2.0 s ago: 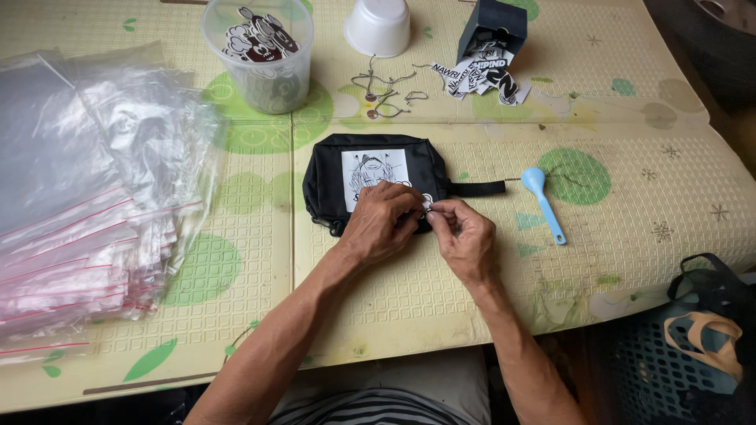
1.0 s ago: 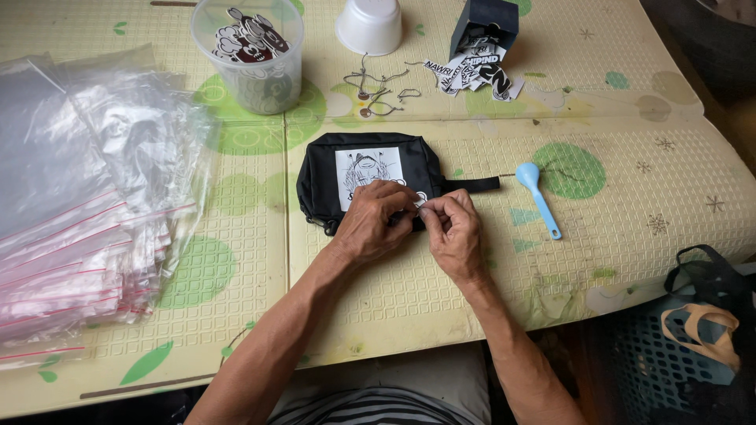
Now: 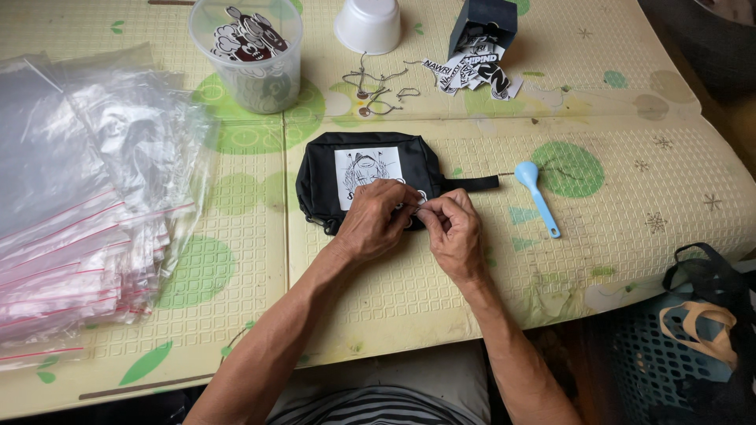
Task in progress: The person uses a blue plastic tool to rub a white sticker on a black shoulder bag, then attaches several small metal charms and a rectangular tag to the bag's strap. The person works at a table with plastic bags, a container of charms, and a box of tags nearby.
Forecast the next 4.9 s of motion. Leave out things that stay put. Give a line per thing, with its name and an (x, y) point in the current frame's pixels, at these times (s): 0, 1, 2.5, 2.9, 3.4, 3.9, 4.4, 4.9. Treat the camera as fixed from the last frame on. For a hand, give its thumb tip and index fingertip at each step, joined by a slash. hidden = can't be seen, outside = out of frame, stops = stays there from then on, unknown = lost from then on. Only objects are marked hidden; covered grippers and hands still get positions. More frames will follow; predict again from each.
left hand: (413, 210)/(416, 207) (411, 212)/(409, 209) (417, 222)/(418, 205) stops
right hand: (422, 209)/(423, 211) (427, 223)/(430, 227) (424, 213)/(419, 213) (425, 221)/(422, 223) (429, 217)/(426, 218) (425, 218)/(424, 221) (427, 212)/(426, 215) (438, 209)/(437, 205)

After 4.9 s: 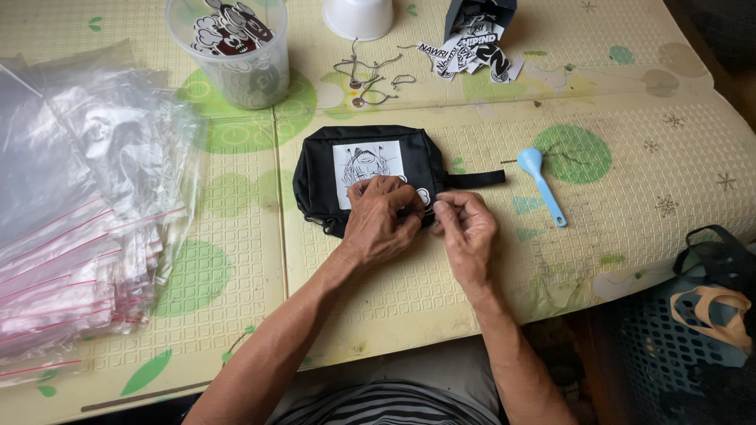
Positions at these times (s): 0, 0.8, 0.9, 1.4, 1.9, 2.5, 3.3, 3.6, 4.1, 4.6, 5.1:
right hand: (439, 203)/(438, 199) (432, 209)/(432, 216) (432, 208)/(433, 216) (442, 215)/(448, 199) (436, 216)/(440, 204) (420, 213)/(425, 207) (428, 208)/(437, 194) (428, 207)/(434, 196) (428, 214)/(419, 207) (436, 207)/(442, 198) (433, 212)/(437, 203)

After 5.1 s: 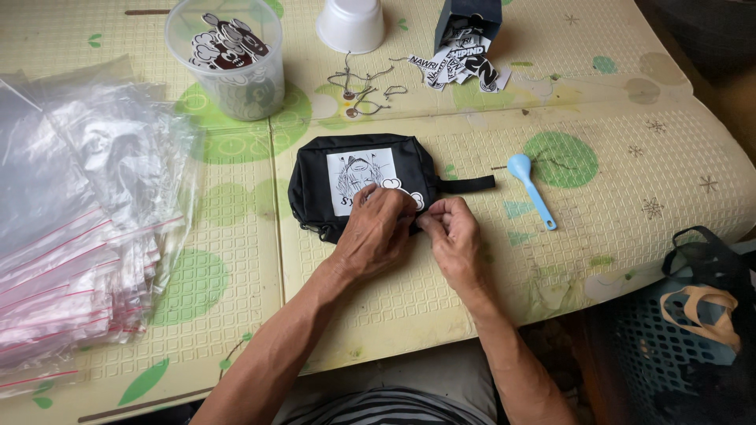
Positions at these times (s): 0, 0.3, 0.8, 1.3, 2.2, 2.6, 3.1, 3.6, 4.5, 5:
left hand: (408, 222)/(410, 213) (412, 229)/(412, 217) (416, 231)/(413, 212) (408, 218)/(408, 207) (388, 212)/(394, 201) (386, 210)/(384, 203) (384, 206)/(387, 204) (383, 185)/(381, 173) (397, 189)/(381, 173) (401, 190)/(382, 175)
right hand: (425, 217)/(429, 209) (424, 216)/(433, 210) (426, 215)/(435, 210) (423, 217)/(435, 213) (416, 219)/(416, 215) (416, 218)/(416, 223) (418, 219)/(418, 228) (397, 230)/(417, 206) (429, 159)/(435, 149) (459, 79)/(449, 78)

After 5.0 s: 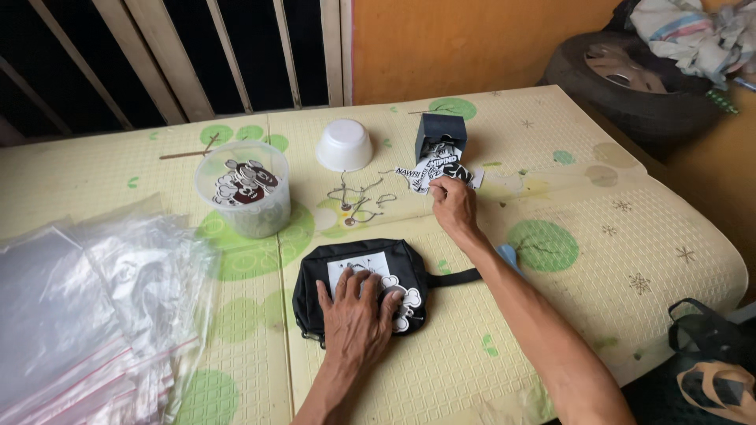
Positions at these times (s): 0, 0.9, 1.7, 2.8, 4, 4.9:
rectangular NAWRI sticker: hidden hidden (407, 185) (426, 181) (355, 266) (353, 276)
left hand: (397, 295)/(380, 281) (394, 292)/(377, 280) (372, 278)/(367, 266) (372, 278)/(370, 269) (339, 268)/(344, 261) (333, 265)/(329, 260)
right hand: (439, 188)/(430, 187) (415, 183)/(415, 182) (424, 177)/(419, 184) (434, 180)/(442, 173) (363, 256)/(364, 255) (361, 273)/(359, 270)

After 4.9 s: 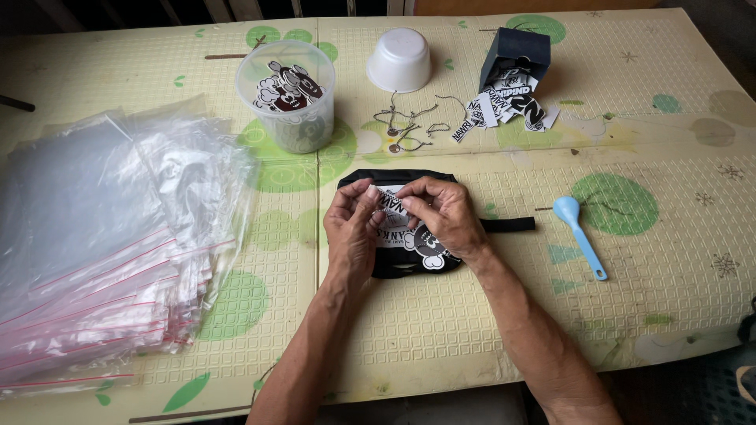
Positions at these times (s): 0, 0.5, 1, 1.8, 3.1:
black zip pouch with white label: (399, 223) (399, 223) (399, 223) (400, 223) (395, 238)
rectangular NAWRI sticker: (392, 202) (395, 199) (389, 197) (387, 219) (386, 224)
left hand: (372, 186)/(369, 182) (374, 191)/(375, 186) (355, 185)/(350, 176) (374, 221)/(364, 208) (346, 227)/(346, 205)
right hand: (401, 200)/(399, 197) (411, 189)/(411, 184) (408, 191)/(408, 188) (400, 220)/(401, 222) (430, 236)/(443, 209)

